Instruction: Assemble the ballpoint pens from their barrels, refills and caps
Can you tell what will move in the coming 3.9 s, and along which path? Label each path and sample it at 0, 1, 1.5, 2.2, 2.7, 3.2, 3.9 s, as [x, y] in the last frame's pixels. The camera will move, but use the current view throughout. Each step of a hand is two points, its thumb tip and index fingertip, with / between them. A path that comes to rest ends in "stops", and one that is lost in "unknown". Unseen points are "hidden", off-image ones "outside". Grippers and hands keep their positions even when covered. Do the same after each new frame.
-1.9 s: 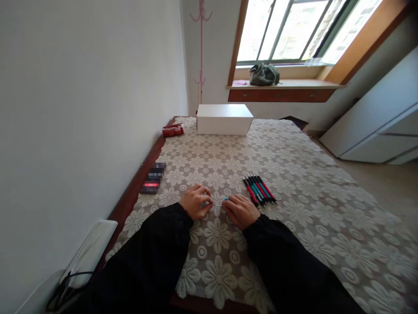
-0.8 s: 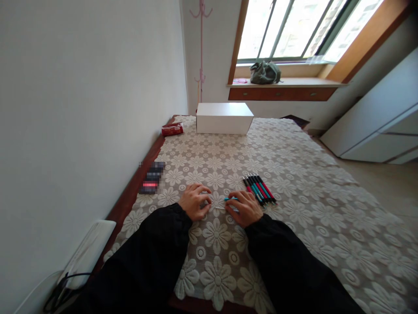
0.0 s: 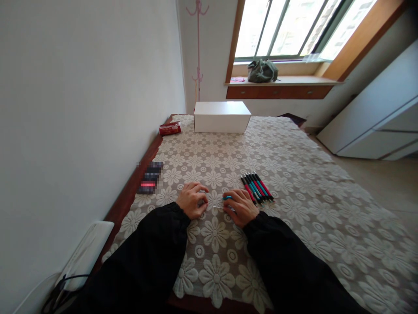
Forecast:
left hand: [205, 205]/[206, 205] [198, 199]/[202, 197] [199, 198]/[204, 196] [206, 207]/[206, 206] [209, 207]/[209, 207] [210, 207]/[210, 208] [219, 209]/[217, 209]
right hand: [225, 207]/[224, 208] [233, 196]/[229, 196] [228, 200]/[225, 195] [225, 204]/[223, 207] [223, 208]/[220, 211] stops

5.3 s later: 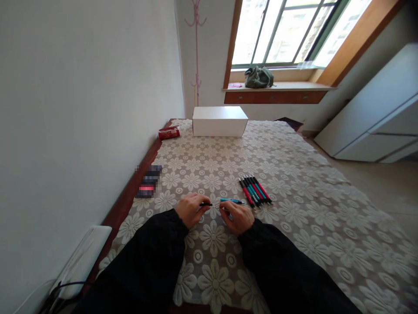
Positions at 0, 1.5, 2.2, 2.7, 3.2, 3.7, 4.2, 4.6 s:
left hand: [209, 208]/[210, 205] [214, 215]/[214, 213] [211, 210]/[211, 208] [211, 212]/[211, 209] [211, 210]/[210, 206] [215, 216]/[213, 213] stops

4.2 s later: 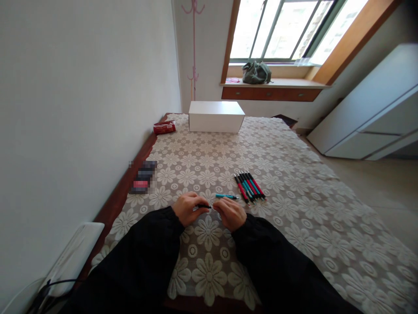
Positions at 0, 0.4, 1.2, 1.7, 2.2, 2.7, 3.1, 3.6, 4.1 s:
teal pen barrel: [226, 196] [226, 196] [224, 196] [221, 200] [214, 205] stops
black pen grip section: [204, 206] [203, 202] [197, 198] [196, 199] [202, 204] [203, 206] [203, 204] stops
thin white pen refill: [213, 208] [212, 205] [209, 197] [208, 200] hidden hidden hidden hidden hidden
left hand: [209, 210]/[208, 206] [209, 209]/[206, 205] [201, 200]/[202, 199] [200, 200]/[201, 199] [208, 208]/[208, 205] [209, 210]/[209, 206] [208, 208]/[209, 205] stops
right hand: [216, 206]/[214, 211] [215, 206]/[213, 210] [226, 200]/[219, 192] [221, 200]/[219, 200] [215, 206]/[211, 206] [214, 208]/[211, 208] [214, 207]/[213, 207] stops

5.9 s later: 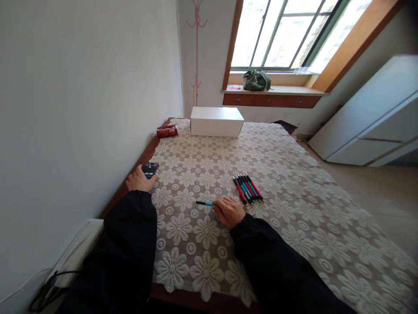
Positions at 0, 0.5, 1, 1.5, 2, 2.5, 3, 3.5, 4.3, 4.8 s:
teal pen barrel: [210, 204] [212, 203] [215, 200] [215, 200] [219, 201] [220, 204] [240, 198] [243, 208] [229, 194] [222, 209]
black pen grip section: [201, 202] [202, 200] [205, 196] [204, 197] [206, 199] [207, 200] [228, 205] [238, 223] [220, 185] [231, 197]
left hand: [155, 175]/[141, 167] [154, 175]/[142, 168] [204, 195]/[204, 195] [208, 199]/[207, 199] [209, 202]/[209, 202] [210, 203]/[208, 203] [209, 203]/[206, 206] [210, 204]/[207, 207] [207, 202]/[212, 191] [212, 213]/[216, 214]
right hand: [214, 206]/[213, 207] [214, 206]/[212, 204] [216, 202]/[213, 201] [225, 203]/[226, 204] [231, 203]/[224, 201] [226, 206]/[225, 207] [251, 190]/[246, 194] [246, 191]/[245, 192] [238, 200]/[236, 200] [221, 209]/[223, 213]

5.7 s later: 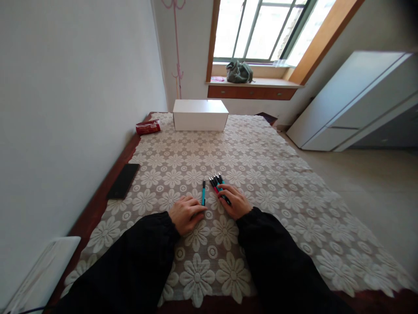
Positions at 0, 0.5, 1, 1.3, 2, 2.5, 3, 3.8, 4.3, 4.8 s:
bunch of red, teal and black pens: [220, 188] [208, 196] [210, 197] [211, 196] [208, 196] [207, 201] [205, 204] [203, 205] [203, 209] [202, 212]
left hand: [203, 216]/[208, 210] [199, 209]/[202, 194] [203, 218]/[205, 194] [209, 218]/[209, 192] [198, 206]/[195, 187] [198, 208]/[198, 185] [199, 209]/[200, 203] [187, 206]/[196, 202] [191, 208]/[197, 203] [194, 212]/[201, 205]
right hand: [221, 198]/[217, 197] [215, 203]/[211, 192] [210, 211]/[206, 192] [214, 211]/[207, 189] [212, 204]/[212, 195] [216, 209]/[206, 195] [216, 208]/[209, 197] [219, 206]/[218, 207] [213, 204]/[206, 199] [204, 222]/[200, 204]

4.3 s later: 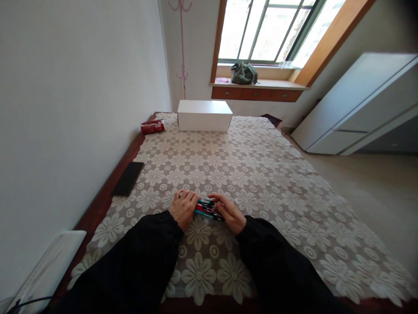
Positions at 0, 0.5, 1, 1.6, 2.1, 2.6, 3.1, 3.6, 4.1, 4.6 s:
bunch of red, teal and black pens: [206, 208] [205, 211] [204, 212] [203, 212] [208, 200] [189, 217] [177, 188] [152, 178] [158, 179] [160, 178]
left hand: [193, 208]/[200, 203] [196, 211]/[203, 205] [198, 218]/[207, 202] [194, 216]/[203, 191] [205, 207]/[202, 187] [203, 217]/[202, 220] [191, 189]/[187, 191] [157, 180]/[150, 167] [161, 186]/[156, 183] [164, 182]/[159, 185]
right hand: [215, 204]/[209, 199] [206, 222]/[202, 204] [214, 218]/[207, 208] [210, 217]/[204, 211] [210, 209]/[204, 208] [197, 230]/[196, 206] [204, 214]/[204, 202] [205, 215]/[204, 204] [204, 217]/[201, 210] [203, 217]/[201, 215]

